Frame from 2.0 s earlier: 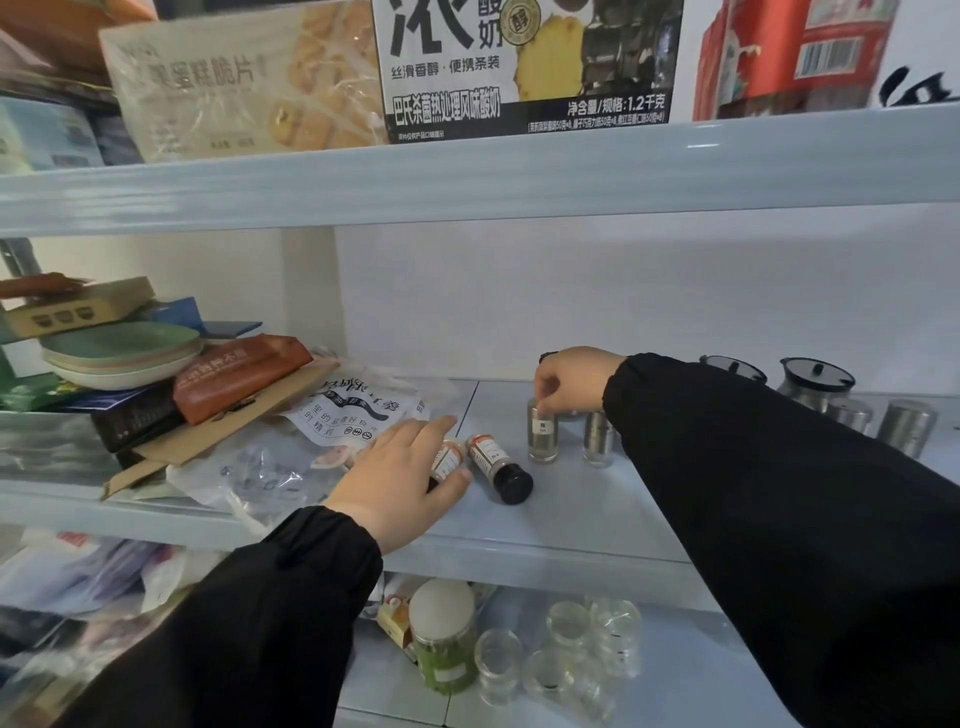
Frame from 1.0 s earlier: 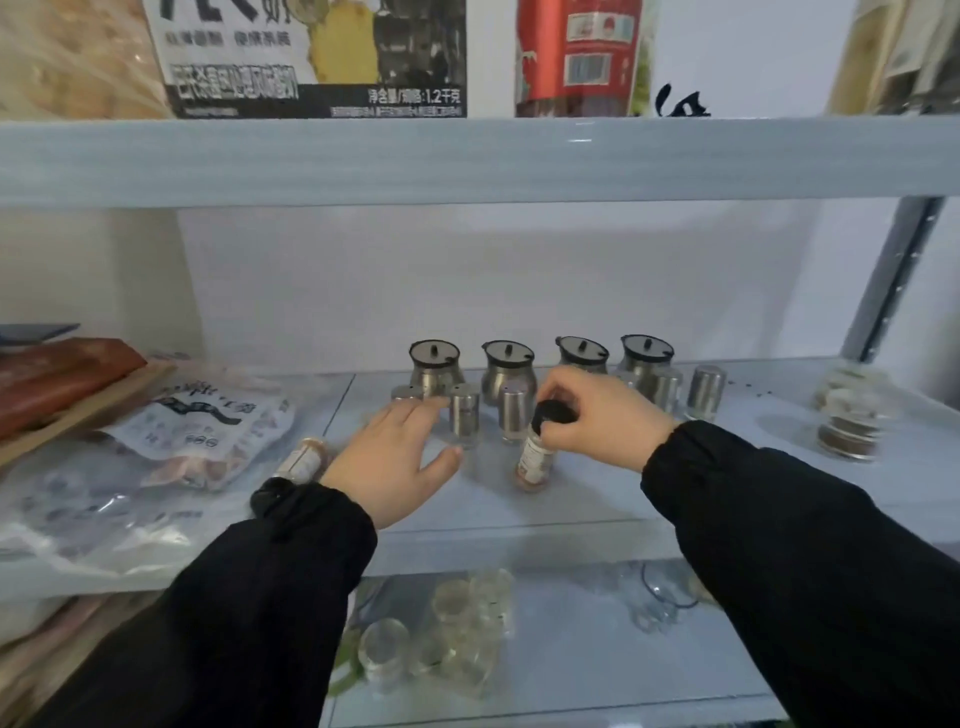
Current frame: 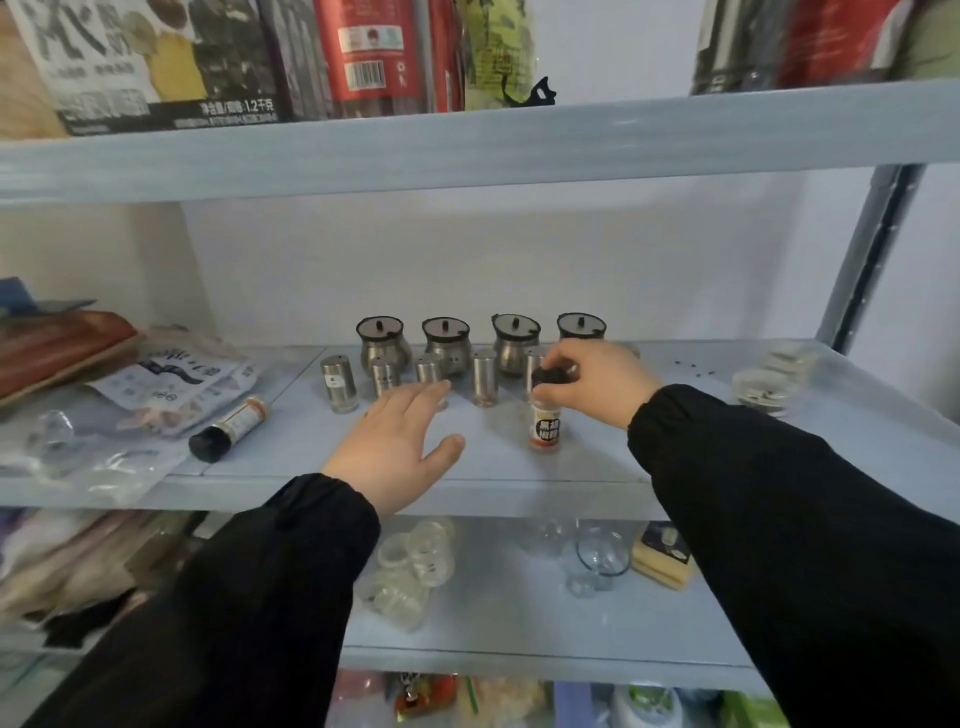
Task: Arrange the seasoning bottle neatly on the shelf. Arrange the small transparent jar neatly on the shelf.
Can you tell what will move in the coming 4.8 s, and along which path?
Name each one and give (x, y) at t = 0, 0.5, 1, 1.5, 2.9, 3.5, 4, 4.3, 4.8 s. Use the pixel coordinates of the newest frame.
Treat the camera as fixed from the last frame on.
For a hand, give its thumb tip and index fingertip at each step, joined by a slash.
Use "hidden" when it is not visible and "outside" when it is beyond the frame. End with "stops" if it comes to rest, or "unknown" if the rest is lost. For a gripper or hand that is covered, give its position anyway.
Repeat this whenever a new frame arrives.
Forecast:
white pepper bottle with black cap: (230, 428) (230, 428) (230, 428) (236, 398) (474, 412) stops
small clear jar of dark brown spice: (759, 393) (759, 393) (759, 393) (759, 393) (759, 393) (759, 393) (759, 393) (747, 411) (680, 429)
left hand: (457, 431)/(442, 376) (379, 419)/(374, 364) (121, 444)/(118, 389) (89, 446)/(91, 395) (377, 417)/(368, 365) (415, 401)/(403, 350) (531, 380)/(513, 325) (538, 383)/(516, 329) (538, 390)/(518, 335)
right hand: (537, 392)/(546, 374) (481, 351)/(494, 311) (278, 420)/(265, 385) (232, 421)/(232, 407) (471, 396)/(462, 375) (576, 302)/(585, 284) (777, 395)/(774, 385) (741, 412)/(762, 396) (694, 431)/(692, 405)

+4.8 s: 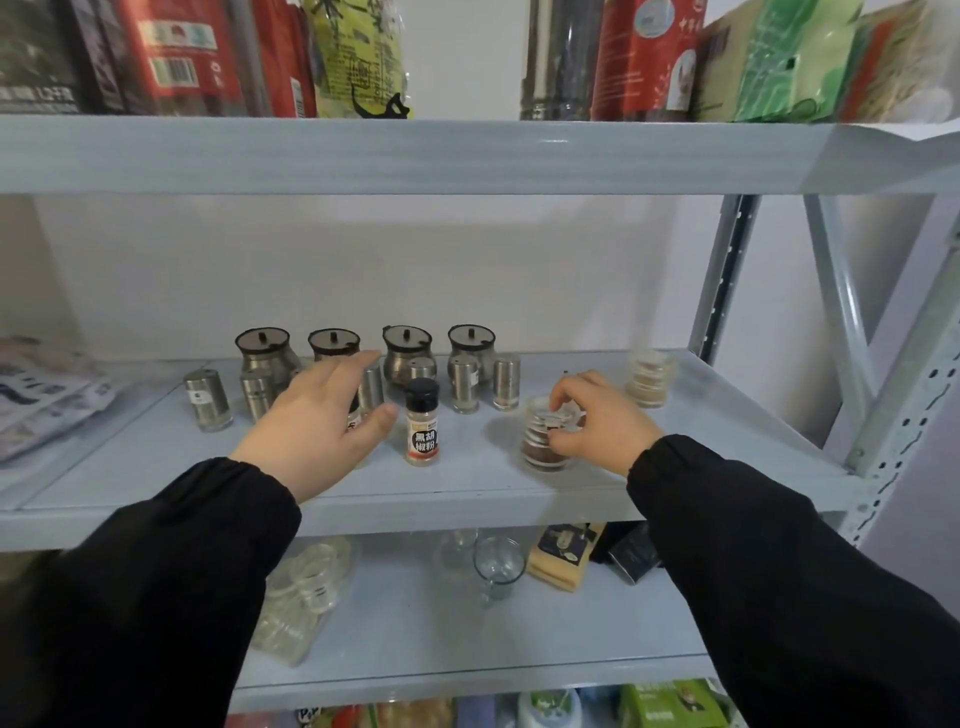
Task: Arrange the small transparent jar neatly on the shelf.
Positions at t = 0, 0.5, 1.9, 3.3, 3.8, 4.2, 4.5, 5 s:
small clear jar of pale spice: (648, 378) (653, 372) (609, 433) hidden hidden hidden (597, 426) (597, 426)
left hand: (389, 402)/(375, 346) (387, 401)/(372, 345) (407, 408)/(390, 354) (360, 384)/(354, 338) (351, 388)/(344, 344) (376, 343)/(377, 314) (427, 351)/(424, 350) (430, 363)/(435, 363)
right hand: (555, 437)/(554, 412) (636, 381)/(664, 329) (602, 436)/(619, 411) (478, 347)/(468, 328) (462, 361)/(455, 356) (461, 333)/(463, 306) (512, 350)/(513, 324) (525, 356)/(521, 331)

